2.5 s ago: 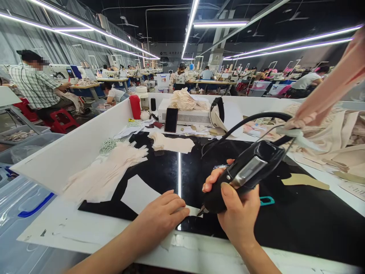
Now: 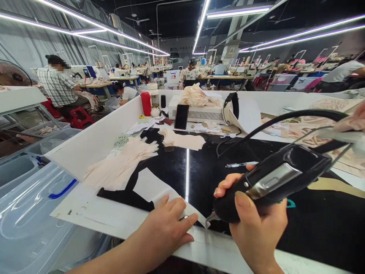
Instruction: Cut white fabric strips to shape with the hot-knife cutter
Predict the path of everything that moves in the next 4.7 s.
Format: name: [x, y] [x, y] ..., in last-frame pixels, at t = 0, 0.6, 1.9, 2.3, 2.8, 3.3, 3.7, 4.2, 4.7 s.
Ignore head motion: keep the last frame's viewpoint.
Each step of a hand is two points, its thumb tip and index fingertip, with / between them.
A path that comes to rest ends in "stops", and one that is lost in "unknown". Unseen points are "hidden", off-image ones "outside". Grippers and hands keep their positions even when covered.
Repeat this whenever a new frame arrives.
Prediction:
black hot-knife cutter: [269, 183] [246, 163] [239, 165] [257, 179] [253, 182] [235, 167] [233, 165] [228, 165] [241, 174]
left hand: [191, 242]/[196, 216] [198, 247]/[200, 218] [189, 243]/[196, 219] [184, 240]/[193, 220] [179, 236]/[192, 216] [181, 239]/[192, 218] [184, 242]/[193, 219] [183, 239]/[193, 220] [181, 240]/[189, 215]
right hand: [231, 186]/[247, 171] [218, 166]/[232, 153] [212, 170]/[221, 162] [224, 184]/[236, 168] [217, 187]/[236, 179] [209, 175]/[219, 173] [207, 171]/[219, 168] [202, 172]/[215, 170] [209, 179]/[223, 170]

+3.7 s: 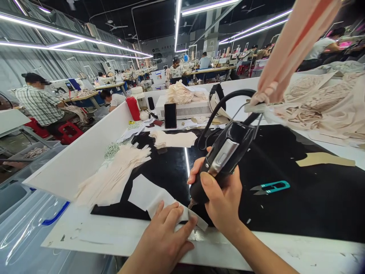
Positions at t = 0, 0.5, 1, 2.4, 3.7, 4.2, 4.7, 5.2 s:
black hot-knife cutter: [221, 160] [217, 160] [229, 168] [221, 160] [207, 157] [212, 155] [240, 154] [257, 164]
white fabric strip: [160, 199] [162, 199] [165, 201] [166, 200] [164, 200] [166, 202] [174, 199] [179, 199]
left hand: [190, 245]/[196, 219] [189, 242]/[196, 220] [187, 243]/[191, 216] [192, 254]/[192, 218] [185, 249]/[190, 219] [171, 222]/[182, 205] [167, 200]/[172, 199] [175, 206]/[175, 197]
right hand: [197, 170]/[209, 164] [193, 171]/[205, 167] [199, 179]/[212, 166] [192, 173]/[204, 165] [185, 170]/[197, 156] [193, 168]/[201, 157] [212, 162]/[227, 146] [222, 172]/[236, 152]

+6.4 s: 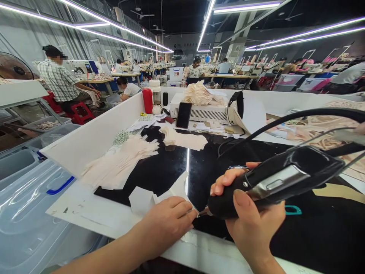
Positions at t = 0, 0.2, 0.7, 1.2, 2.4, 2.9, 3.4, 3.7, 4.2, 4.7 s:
black hot-knife cutter: [274, 183] [273, 183] [271, 172] [266, 170] [273, 185] [270, 179] [263, 173] [274, 180] [278, 185] [269, 186]
white fabric strip: [170, 195] [170, 195] [172, 195] [173, 195] [180, 206] [182, 211] [182, 210] [183, 211] [180, 223] [182, 226]
left hand: [195, 222]/[198, 215] [194, 221]/[198, 215] [190, 222]/[196, 216] [193, 226]/[197, 215] [197, 232]/[195, 221] [196, 235]/[196, 225] [197, 240]/[197, 223] [202, 246]/[199, 222] [185, 206]/[192, 206] [178, 226]/[188, 214]
right hand: [230, 184]/[248, 167] [231, 186]/[246, 169] [228, 173]/[245, 158] [222, 169]/[240, 157] [227, 183]/[244, 166] [222, 178]/[242, 162] [218, 171]/[238, 159] [224, 179]/[244, 165] [227, 182]/[244, 169] [222, 184]/[241, 168]

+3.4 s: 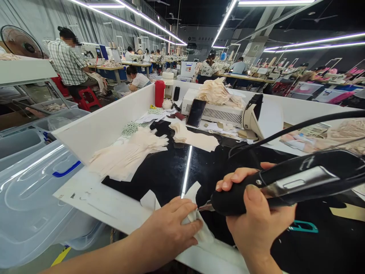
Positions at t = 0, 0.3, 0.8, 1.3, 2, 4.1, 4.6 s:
black hot-knife cutter: [285, 185] [298, 194] [303, 200] [292, 199] [269, 186] [300, 149] [300, 149]
white fabric strip: [187, 209] [189, 210] [185, 222] [186, 225] [186, 224] [179, 215] [174, 206]
left hand: [200, 241]/[202, 224] [206, 248]/[205, 224] [191, 206]/[197, 206] [182, 224]/[193, 213] [182, 226]/[193, 214] [186, 195]/[188, 199] [183, 184]/[183, 185]
right hand: [242, 178]/[264, 167] [250, 188]/[272, 174] [251, 191]/[271, 178] [247, 192]/[268, 178] [231, 181]/[253, 175] unknown

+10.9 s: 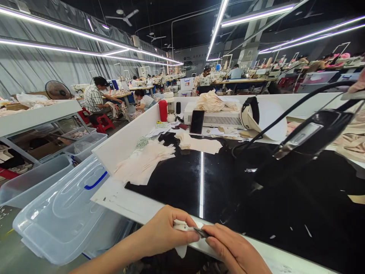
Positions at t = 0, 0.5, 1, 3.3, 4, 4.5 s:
white fabric strip: [181, 234] [182, 236] [182, 237] hidden [185, 193] [200, 134]
left hand: [200, 238]/[196, 240] [201, 241]/[199, 243] [201, 245]/[199, 244] unknown

